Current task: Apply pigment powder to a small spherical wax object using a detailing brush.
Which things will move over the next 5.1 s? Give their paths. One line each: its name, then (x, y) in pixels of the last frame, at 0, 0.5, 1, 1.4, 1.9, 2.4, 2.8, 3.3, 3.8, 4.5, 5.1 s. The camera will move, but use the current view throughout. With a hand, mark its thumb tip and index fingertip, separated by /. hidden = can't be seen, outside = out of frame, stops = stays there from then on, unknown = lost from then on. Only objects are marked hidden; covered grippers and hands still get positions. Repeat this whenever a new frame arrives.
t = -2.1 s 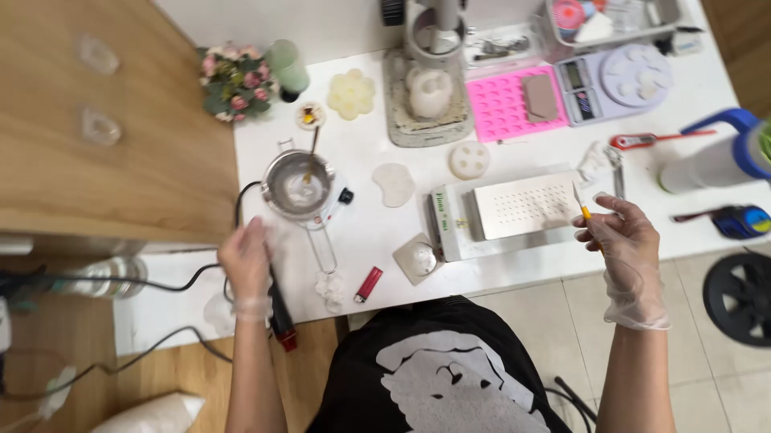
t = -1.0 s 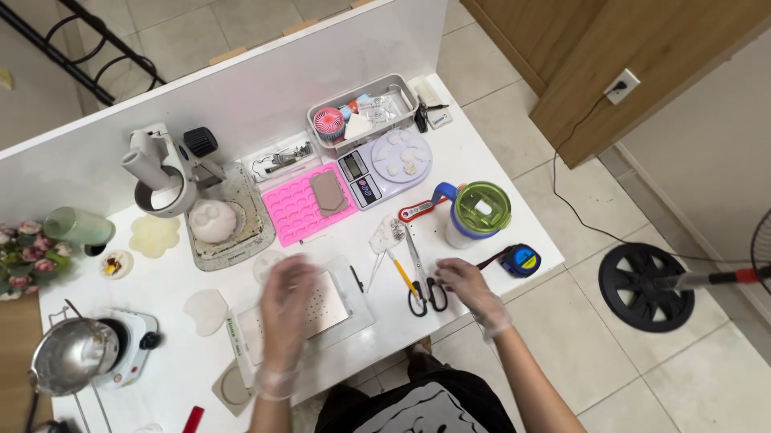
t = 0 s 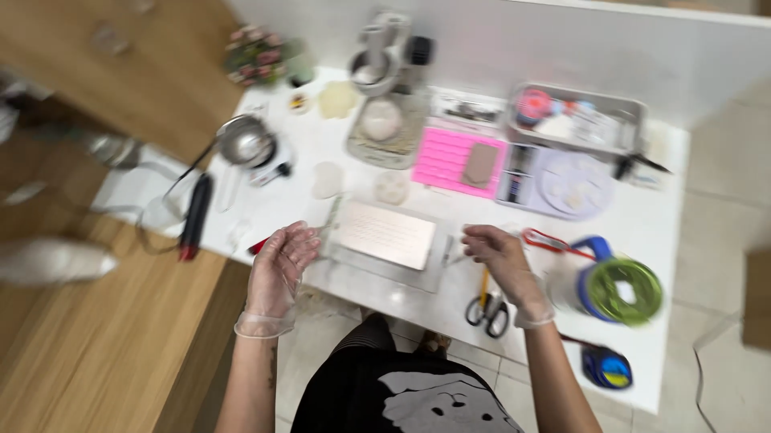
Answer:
crumpled white tissue: (240, 233) (240, 233) (209, 228) (148, 214) (162, 196) (163, 190) (179, 205) (167, 212) (179, 224) (305, 207) (309, 212)
left hand: (279, 233)/(302, 226) (222, 261)/(225, 256) (189, 236)/(192, 236) (99, 203)/(110, 199) (132, 191)/(137, 164) (185, 195)/(197, 199) (164, 199)/(179, 200) (173, 193)/(186, 199) (210, 223)/(208, 221) (301, 200)/(307, 197) (300, 187)/(283, 171)
right hand: (471, 242)/(464, 234) (414, 232)/(409, 226) (240, 234)/(246, 226) (172, 216)/(179, 216) (188, 166)/(192, 170) (112, 186)/(150, 168) (209, 173)/(209, 184) (171, 205)/(181, 204) (185, 223)/(178, 227) (341, 283)/(364, 266) (593, 347)/(663, 290)

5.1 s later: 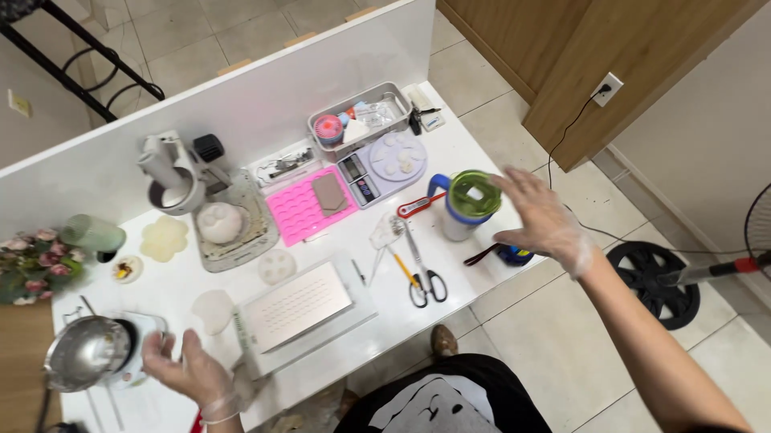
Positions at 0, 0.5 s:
tumbler with green lid and blue handle: (466, 204) (453, 218)
left hand: (188, 336)/(157, 338) (485, 245)/(425, 190)
right hand: (494, 242)/(491, 174) (475, 233)/(447, 186)

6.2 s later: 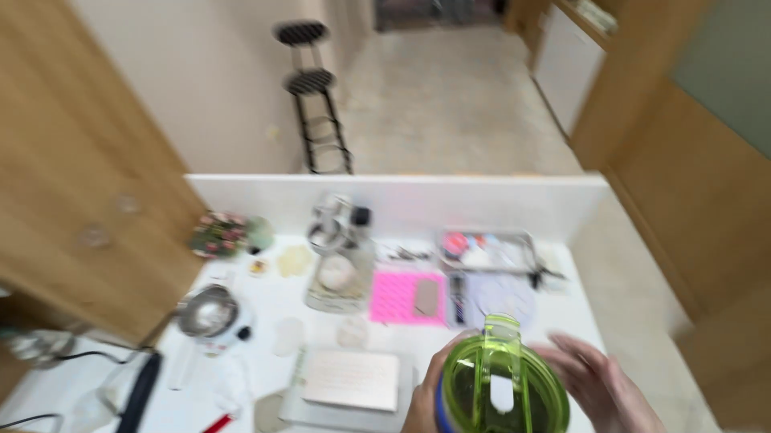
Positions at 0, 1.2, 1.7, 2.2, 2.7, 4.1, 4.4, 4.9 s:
crumpled white tissue: (231, 385) (231, 385) (231, 385) (231, 385) (231, 385) (245, 378) (244, 378) (274, 370)
tumbler with green lid and blue handle: (500, 391) (596, 377) (583, 386) stops
left hand: outside/(484, 343) (633, 419)/(588, 336) outside/(558, 347) outside/(346, 425) (222, 414)/(205, 425) (252, 385)/(250, 360) (252, 370)/(249, 365) (275, 357)/(267, 350)
right hand: (608, 357)/(554, 339) (622, 347)/(623, 338) (591, 355)/(605, 343) (598, 350)/(612, 340) (465, 364)/(478, 350) (338, 403)/(360, 399) (339, 407)/(358, 402) (327, 409)/(346, 402)

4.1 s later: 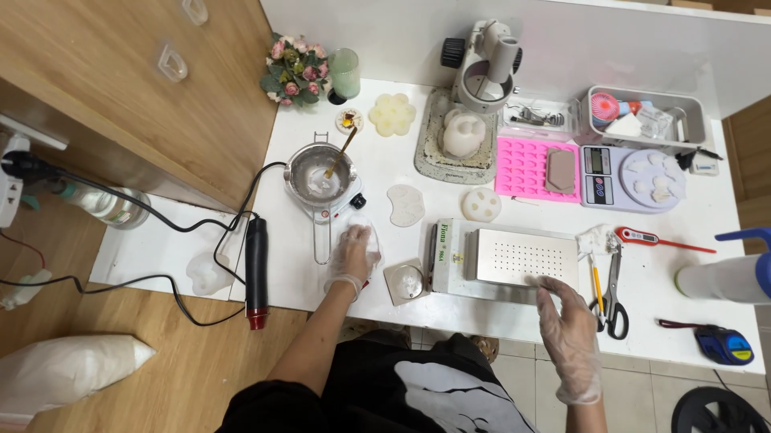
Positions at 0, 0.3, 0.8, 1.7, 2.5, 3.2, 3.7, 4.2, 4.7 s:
crumpled white tissue: (365, 247) (356, 244) (394, 239) (375, 172) stops
left hand: (377, 254)/(368, 229) (367, 237)/(362, 232) (400, 228)/(387, 219) (409, 170)/(408, 166) (380, 160)/(383, 168) (445, 152)/(443, 134) (472, 135)/(467, 122) (470, 136)/(480, 130) (480, 140)/(483, 126)
right hand: (539, 289)/(542, 282) (539, 293)/(544, 285) (531, 295)/(540, 286) (585, 333)/(591, 327) (577, 255)/(579, 246) (556, 280)/(558, 273) (589, 300)/(590, 296) (534, 179)/(537, 154) (495, 145)/(493, 120)

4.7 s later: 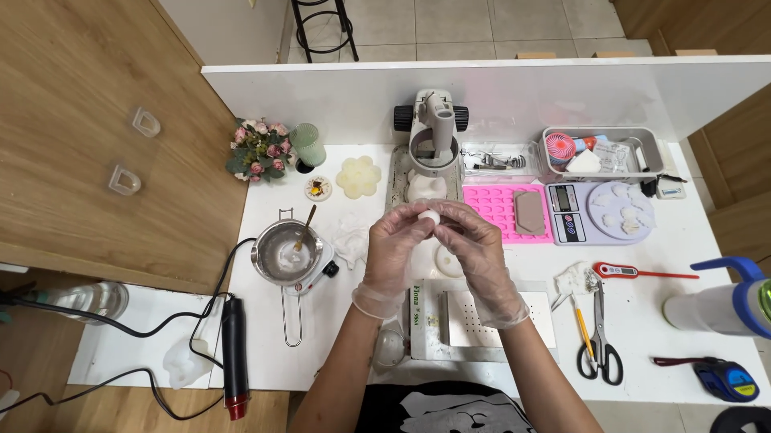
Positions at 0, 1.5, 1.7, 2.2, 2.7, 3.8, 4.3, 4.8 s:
small white wax ball: (429, 219) (437, 241) (461, 248) (453, 249) (418, 275) (371, 311) (444, 253) (330, 271)
left hand: (426, 222)/(428, 207) (427, 239)/(439, 220) (451, 243)/(462, 228) (444, 254)/(446, 234) (413, 281)/(407, 258) (372, 320)/(360, 301) (440, 259)/(436, 238) (330, 292)/(317, 259)
right hand: (436, 232)/(431, 208) (627, 327)/(605, 324) (620, 348)/(614, 343) (606, 333)/(613, 335) (579, 278)/(583, 278) (520, 171)/(515, 168) (558, 317)/(558, 313) (597, 292)/(595, 280)

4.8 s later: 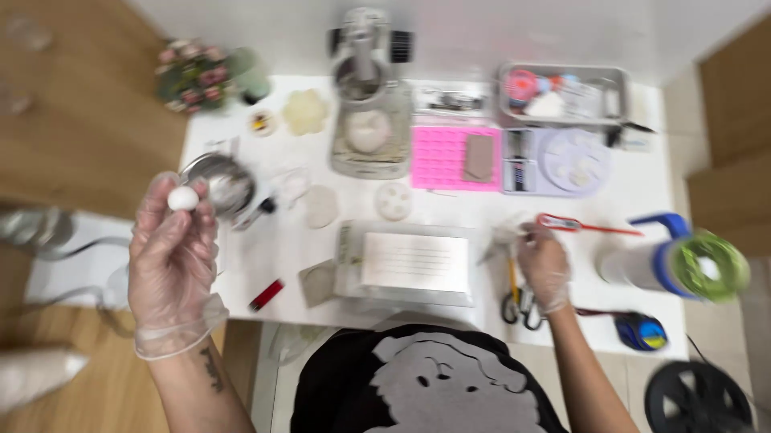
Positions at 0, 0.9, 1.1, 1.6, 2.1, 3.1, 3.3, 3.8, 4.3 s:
small white wax ball: (182, 198) outside outside (144, 246) (286, 173) (247, 305) (256, 306) (264, 321) (268, 296)
left hand: (178, 219)/(169, 185) outside outside (125, 259)/(130, 235) (266, 178)/(277, 160) (232, 307)/(242, 294) (245, 307)/(255, 296) (250, 327)/(256, 314) (260, 308)/(258, 289)
right hand: (520, 241)/(523, 228) (265, 238)/(259, 229) (291, 232)/(287, 223) (509, 230)/(510, 217) (617, 337)/(621, 329) (447, 202)/(437, 197) (369, 205)/(361, 208) (373, 214)/(360, 211) (363, 211)/(361, 198)

